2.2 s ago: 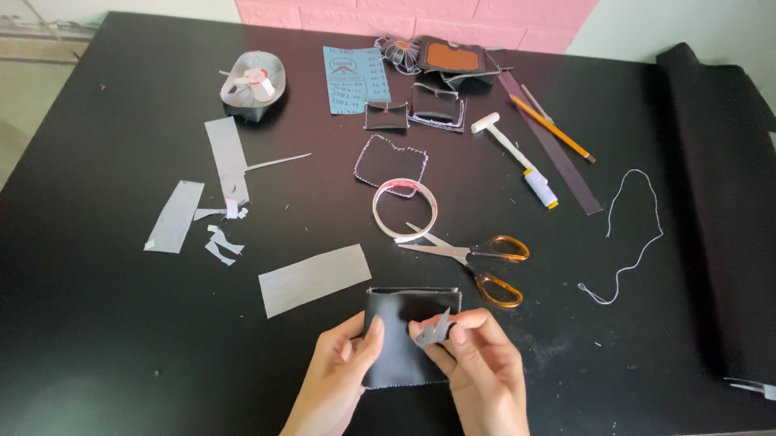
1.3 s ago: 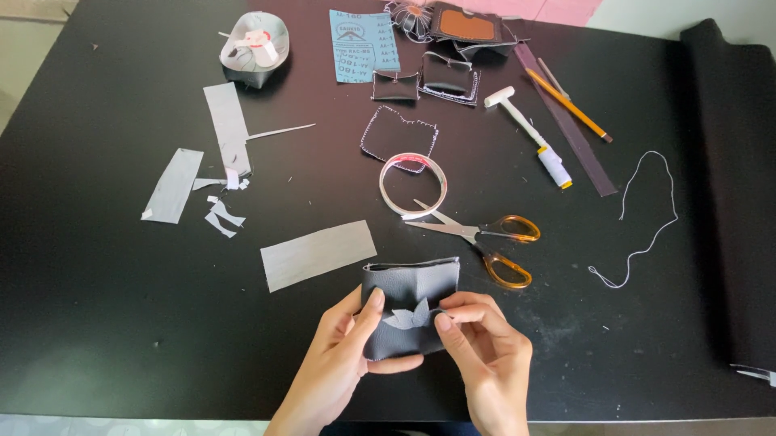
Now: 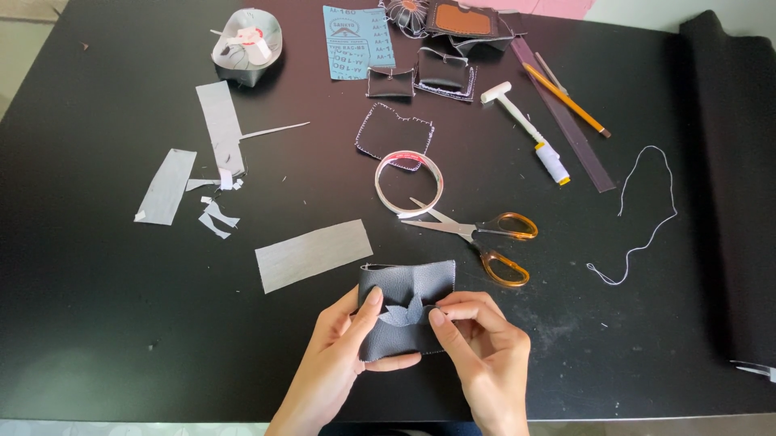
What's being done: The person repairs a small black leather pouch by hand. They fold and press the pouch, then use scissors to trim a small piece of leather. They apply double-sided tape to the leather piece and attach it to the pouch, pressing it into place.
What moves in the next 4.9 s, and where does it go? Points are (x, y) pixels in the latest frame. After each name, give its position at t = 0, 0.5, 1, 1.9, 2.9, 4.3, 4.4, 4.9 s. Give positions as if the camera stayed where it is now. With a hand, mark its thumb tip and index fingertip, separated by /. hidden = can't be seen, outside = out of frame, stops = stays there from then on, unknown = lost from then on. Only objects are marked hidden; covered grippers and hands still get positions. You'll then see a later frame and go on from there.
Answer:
black leather pouch: (406, 311) (407, 312) (408, 313) (408, 312) (412, 312) (421, 318) (421, 319) (419, 310)
left hand: (383, 294)/(403, 283) (381, 292)/(411, 292) (379, 291)/(414, 291) (411, 329)/(409, 296) (410, 320)/(409, 297) (407, 322)/(422, 309) (407, 321)/(420, 308) (409, 317)/(418, 295)
right hand: (433, 317)/(431, 320) (435, 318)/(434, 325) (435, 318)/(434, 324) (435, 318)/(433, 325) (430, 316)/(464, 265) (422, 321)/(432, 285) (423, 322)/(433, 279) (421, 314)/(428, 285)

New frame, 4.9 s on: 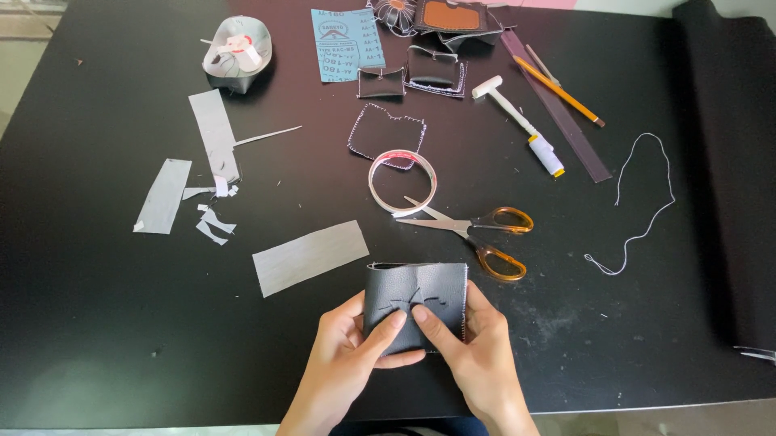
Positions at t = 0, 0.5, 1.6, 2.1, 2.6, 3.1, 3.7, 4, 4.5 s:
black leather pouch: (415, 308) (414, 312) (420, 315) (419, 304) (427, 299) (428, 178) (418, 171) (418, 170) (415, 177)
small leaf-shaped leather cutout: (412, 304) (410, 308) (417, 311) (415, 300) (425, 294) (424, 174) (411, 166) stops
left hand: (404, 314)/(413, 293) (403, 317)/(408, 291) (405, 311)/(418, 297) (406, 318)/(401, 287) (397, 278)/(417, 275) (430, 178)/(417, 157) (388, 166)/(403, 172) (397, 162)/(404, 172) (401, 176)/(401, 183)
right hand: (417, 311)/(424, 282) (413, 317)/(419, 289) (415, 317)/(416, 303) (434, 303)/(423, 291) (426, 300)/(428, 279) (445, 160)/(439, 175) (433, 166)/(418, 157) (432, 169)/(420, 156) (411, 185)/(412, 162)

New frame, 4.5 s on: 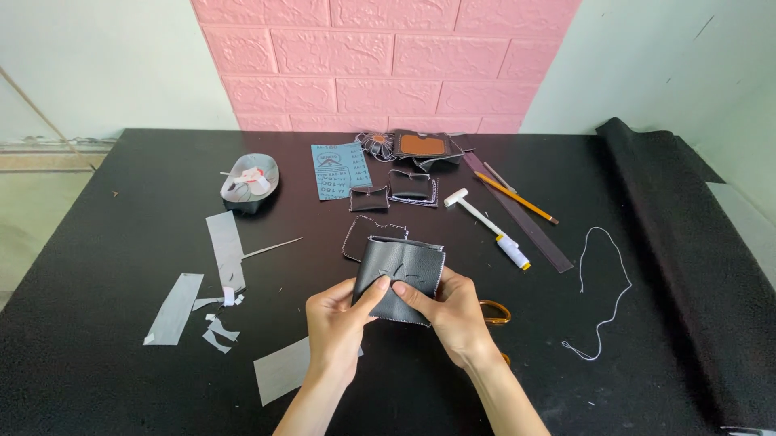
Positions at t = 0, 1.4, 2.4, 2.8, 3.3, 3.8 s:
black leather pouch: (399, 280) (392, 276) (397, 284) (388, 275) (333, 271) (404, 304)
small leaf-shaped leather cutout: (396, 275) (394, 271) (396, 277) (386, 270) (330, 265) (407, 290)
left hand: (386, 281)/(387, 286) (367, 270)/(378, 273) (392, 291)/(387, 273) (378, 281)/(368, 263) (324, 258)/(317, 243) (398, 315)/(396, 267)
right hand: (396, 288)/(396, 267) (432, 266)/(416, 259) (401, 287)/(410, 264) (411, 281)/(417, 258) (502, 228)/(505, 218) (487, 234)/(490, 231)

